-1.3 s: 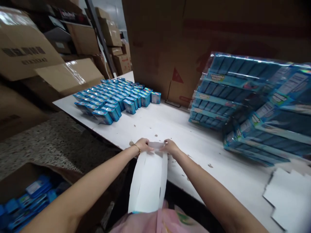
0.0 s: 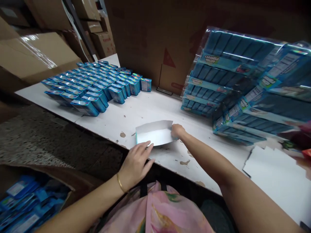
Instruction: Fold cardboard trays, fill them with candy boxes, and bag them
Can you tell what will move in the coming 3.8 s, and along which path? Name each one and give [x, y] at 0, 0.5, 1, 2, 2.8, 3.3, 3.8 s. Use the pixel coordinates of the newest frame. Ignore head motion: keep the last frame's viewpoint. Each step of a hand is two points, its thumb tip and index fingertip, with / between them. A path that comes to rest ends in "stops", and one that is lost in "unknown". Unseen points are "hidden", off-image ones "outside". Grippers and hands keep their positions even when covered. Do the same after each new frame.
blue and white cardboard tray: [151, 150] [159, 134] [157, 136] [158, 140] [158, 142] [125, 132] [123, 131]
left hand: [150, 155]/[152, 141] [152, 145]/[152, 140] [153, 145]/[148, 143] [151, 132]/[151, 132] [151, 136]/[153, 136] [118, 134]/[118, 130] [103, 117]/[101, 112]

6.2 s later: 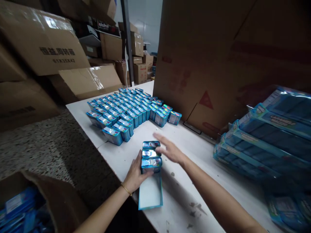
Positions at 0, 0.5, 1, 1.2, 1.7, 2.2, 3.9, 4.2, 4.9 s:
blue candy box: [175, 118] [175, 124] [164, 119] [160, 127] [150, 179] [158, 165] stops
blue candy box: [112, 135] [112, 135] [112, 135] [112, 135] [117, 138] [124, 189] [158, 167] stops
left hand: [150, 170]/[142, 151] [150, 173]/[146, 156] [125, 153]/[113, 143] [117, 140]/[98, 127] [121, 143]/[111, 131] [123, 197]/[119, 177] unknown
right hand: [156, 148]/[156, 133] [178, 124]/[178, 119] [167, 120]/[168, 114] [170, 130]/[169, 120] [165, 183]/[157, 169] [168, 182]/[168, 166] outside unknown

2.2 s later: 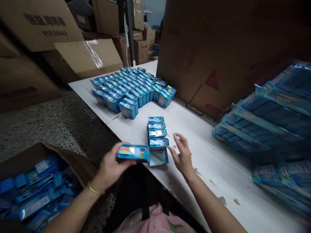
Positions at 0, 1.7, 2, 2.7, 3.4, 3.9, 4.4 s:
blue and white cardboard tray: [158, 154] [158, 154] [158, 154] [158, 154] [153, 148] [153, 148] [204, 231]
blue candy box: [133, 153] [161, 141] stops
blue candy box: [127, 110] hidden hidden hidden [163, 161] [163, 158] [163, 152]
right hand: [171, 149]/[171, 136] [254, 212]/[249, 206] outside outside/[226, 203] [176, 167]/[171, 156] [175, 160]/[166, 149] [169, 157]/[167, 143]

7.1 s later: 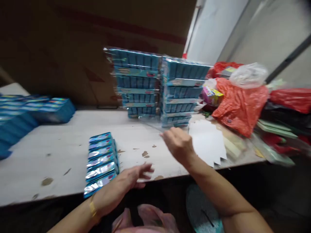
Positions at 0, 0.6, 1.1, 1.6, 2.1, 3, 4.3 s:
clear plastic bag: [155, 125] [96, 141] [86, 145] [82, 128] [96, 132] [98, 129] [87, 137]
left hand: [135, 166]/[143, 163] [71, 155]/[73, 152] [75, 166]/[78, 162] [42, 133]/[37, 126] [80, 136]/[80, 137] [91, 146]/[92, 143] [83, 150]/[84, 150]
right hand: [163, 137]/[166, 140] [101, 158]/[109, 158] [85, 165]/[92, 166] [112, 123]/[111, 120] [112, 126]/[113, 127] [114, 137]/[112, 141] [110, 141]/[108, 143]

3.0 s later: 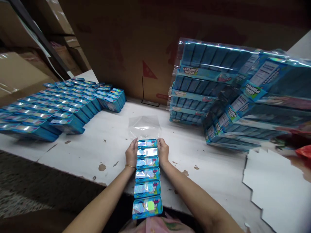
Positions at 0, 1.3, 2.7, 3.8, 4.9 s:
blue and white cardboard tray: [147, 184] [147, 184] [147, 184] [147, 184] [138, 166]
bunch of three blue candy boxes: [147, 153] [147, 153] [147, 153] [147, 153] [136, 152]
blue candy box: [147, 174] [147, 174] [147, 174] [147, 174] [124, 165]
blue candy box: [147, 188] [147, 188] [147, 188] [147, 188] [116, 176]
blue candy box: [147, 207] [147, 207] [147, 207] [147, 207] [104, 189]
clear plastic bag: [145, 128] [139, 136] [139, 143] [146, 181] [133, 159]
left hand: [138, 144]/[138, 139] [133, 150]/[134, 150] [132, 176]/[132, 177] [126, 228]/outside [104, 191]/[104, 194]
right hand: [158, 142]/[156, 144] [156, 147]/[155, 149] [158, 167]/[158, 169] [161, 219]/[166, 221] [151, 138]/[152, 137]

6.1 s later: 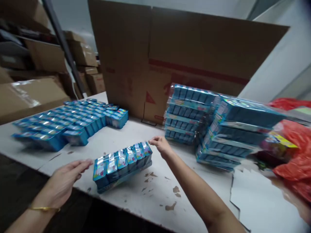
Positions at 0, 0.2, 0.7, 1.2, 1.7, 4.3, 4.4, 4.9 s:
blue and white cardboard tray: [125, 176] [143, 143] [177, 147] [178, 151] stops
bunch of three blue candy boxes: [138, 156] [159, 127] [187, 139] [189, 145] stops
blue candy box: [122, 162] [141, 129] [177, 138] [178, 142] stops
blue candy box: [112, 166] [131, 130] [171, 136] [172, 140] stops
blue candy box: [100, 170] [120, 131] [166, 136] [167, 138] stops
clear plastic bag: [123, 165] [142, 132] [178, 139] [179, 143] stops
flat white cardboard blank: [265, 204] [265, 204] [265, 204] [265, 204] [274, 223] [110, 182] [112, 181] [109, 175]
left hand: [90, 159]/[92, 162] [112, 119]/[110, 123] [168, 126]/[166, 128] [155, 151]/[154, 149] [138, 197]/[140, 190] unknown
right hand: [147, 140]/[150, 143] [174, 115]/[175, 119] [198, 133]/[198, 135] outside/[245, 207] outside [111, 210]/[107, 198] [110, 209]/[107, 198] [112, 206]/[107, 198]

